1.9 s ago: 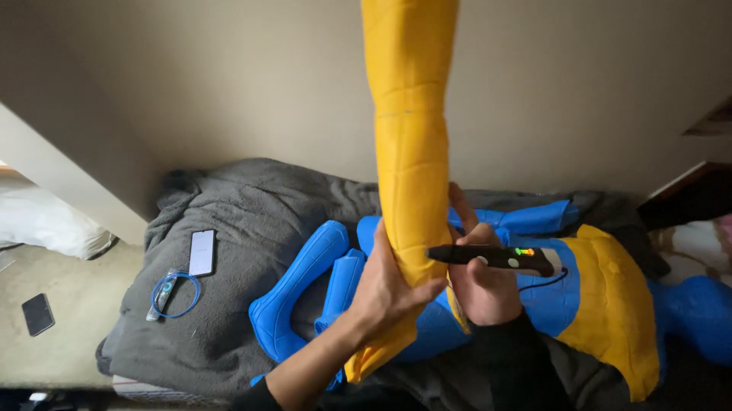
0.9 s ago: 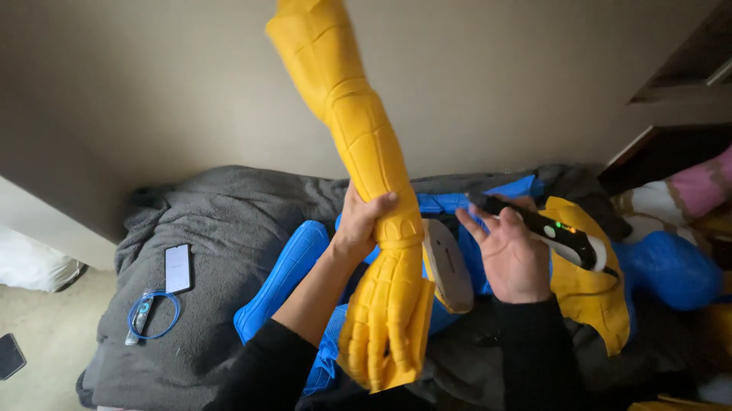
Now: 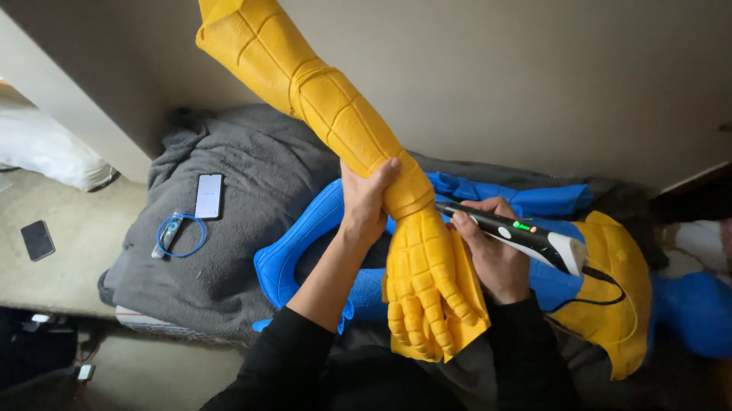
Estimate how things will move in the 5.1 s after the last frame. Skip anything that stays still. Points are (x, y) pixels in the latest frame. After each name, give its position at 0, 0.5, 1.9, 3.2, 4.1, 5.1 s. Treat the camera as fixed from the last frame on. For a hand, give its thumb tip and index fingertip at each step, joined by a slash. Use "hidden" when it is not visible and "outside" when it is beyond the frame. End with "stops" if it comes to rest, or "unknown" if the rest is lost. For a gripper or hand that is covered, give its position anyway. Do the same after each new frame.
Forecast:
yellow 3D-printed arm: (355, 131) (357, 131) (360, 133) (368, 133) (369, 131) (367, 138)
black and white 3D pen: (515, 234) (516, 231) (525, 237) (522, 249) (518, 256) (518, 254)
left hand: (394, 161)/(372, 138) (402, 162)/(376, 139) (402, 169)/(381, 144) (412, 174)/(381, 141) (371, 153)/(371, 131) (393, 161)/(377, 138)
right hand: (459, 215)/(466, 213) (461, 214)/(470, 212) (469, 217)/(474, 217) (463, 229)/(471, 231) (457, 235)/(469, 234) (460, 239)/(465, 242)

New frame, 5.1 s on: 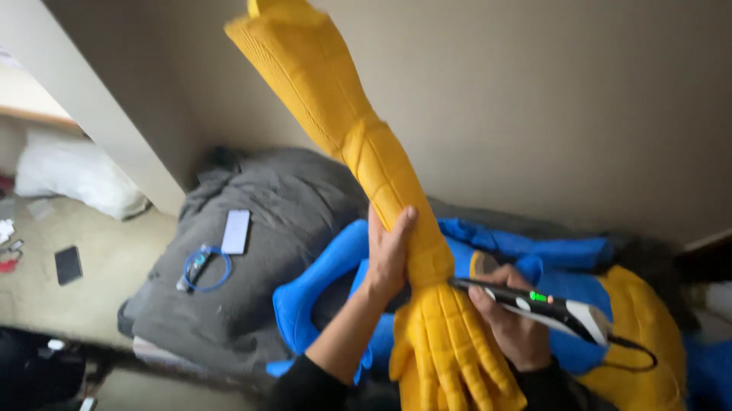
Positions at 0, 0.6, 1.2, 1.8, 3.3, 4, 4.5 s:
yellow 3D-printed arm: (389, 186) (399, 185) (402, 183) (409, 184) (418, 186) (423, 192) (425, 198)
black and white 3D pen: (533, 306) (533, 302) (533, 302) (537, 314) (526, 337) (524, 339) (524, 345)
left hand: (412, 209)/(398, 187) (420, 214)/(405, 192) (420, 212)/(404, 191) (429, 214)/(410, 191) (443, 223)/(411, 192) (447, 230)/(416, 196) (446, 240)/(420, 208)
right hand: (475, 287)/(479, 290) (484, 286)/(487, 291) (486, 281)/(490, 288) (485, 292)/(488, 292) (468, 307)/(479, 306) (467, 309)/(479, 309) (469, 317)/(480, 318)

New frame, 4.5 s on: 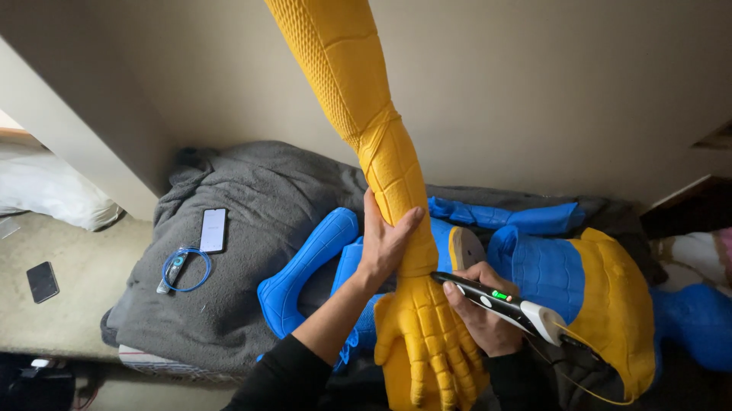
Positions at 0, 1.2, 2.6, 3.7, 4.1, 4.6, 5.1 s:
yellow 3D-printed arm: (395, 171) (401, 176) (408, 176) (405, 169) (402, 170) (405, 175) (410, 175)
black and white 3D pen: (500, 305) (475, 320) (493, 320) (516, 292) (513, 292) (499, 308) (493, 316)
left hand: (418, 211)/(391, 181) (426, 218)/(400, 187) (431, 220)/(402, 181) (426, 216)/(402, 182) (426, 215)/(401, 184) (428, 217)/(403, 184) (436, 218)/(402, 180)
right hand: (446, 284)/(457, 284) (432, 294)/(444, 290) (438, 293)/(453, 292) (467, 278)/(469, 284) (467, 276)/(468, 280) (448, 287)/(458, 288) (442, 291)/(454, 291)

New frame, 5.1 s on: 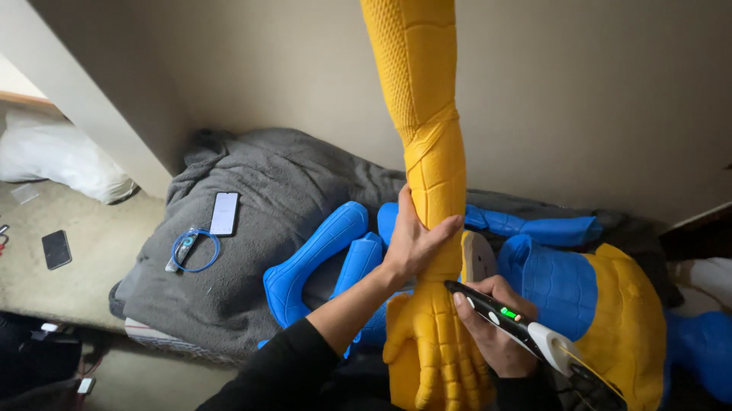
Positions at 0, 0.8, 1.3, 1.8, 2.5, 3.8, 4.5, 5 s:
black and white 3D pen: (509, 323) (478, 331) (485, 336) (508, 333) (499, 331) (507, 325) (495, 338) (487, 342)
right hand: (459, 293)/(471, 294) (439, 301)/(454, 293) (445, 303)/(461, 300) (460, 298)/(474, 296) (452, 299)/(465, 296) (459, 297)/(473, 297) (452, 304)/(467, 302) (446, 307)/(459, 301)

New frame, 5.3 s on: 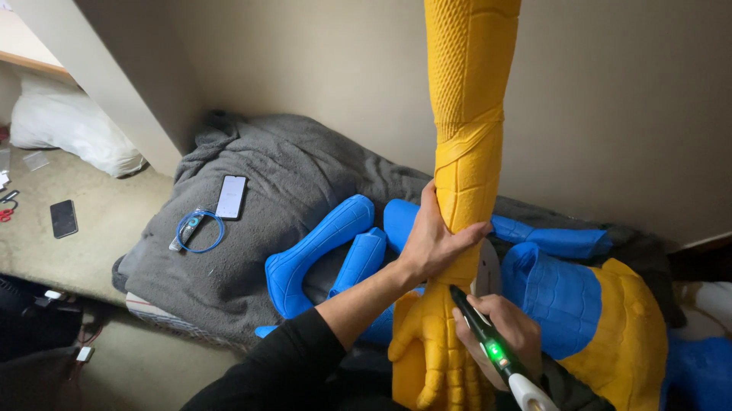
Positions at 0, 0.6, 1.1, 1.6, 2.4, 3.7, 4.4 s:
yellow 3D-printed arm: (468, 175) (467, 174) (469, 174) (469, 175) (468, 153) (431, 150) (424, 151)
black and white 3D pen: (495, 351) (510, 351) (500, 349) (487, 346) (502, 313) (506, 289) (524, 284)
left hand: (487, 228)/(447, 176) (486, 227)/(449, 175) (487, 228)/(446, 173) (488, 228)/(447, 174) (492, 204)/(456, 145) (463, 176)/(416, 140) (457, 180)/(416, 145)
right hand: (455, 311)/(473, 306) (470, 311)/(487, 305) (462, 310)/(477, 305) (450, 310)/(467, 305) (459, 274)/(476, 273) (461, 255)/(479, 255) (471, 252)/(490, 256)

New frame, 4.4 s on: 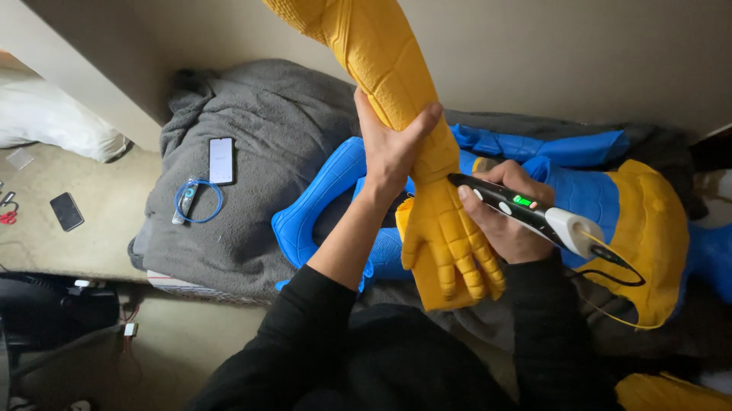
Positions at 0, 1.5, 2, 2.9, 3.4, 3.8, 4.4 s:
yellow 3D-printed arm: (396, 80) (375, 81) (375, 81) (374, 80) (368, 77) stops
black and white 3D pen: (523, 210) (538, 204) (530, 212) (538, 213) (543, 209) (557, 202) (561, 207)
left hand: (436, 107)/(387, 75) (405, 102)/(396, 81) (404, 101)/(392, 79) (401, 105)/(397, 85) (399, 104)/(399, 83) (390, 103)/(402, 87) (391, 105)/(404, 87)
right hand: (461, 185)/(483, 186) (470, 178)/(491, 182) (460, 187)/(481, 187) (470, 185)/(490, 189) (475, 178)/(494, 182) (485, 177)/(498, 176) (491, 178)/(503, 178)

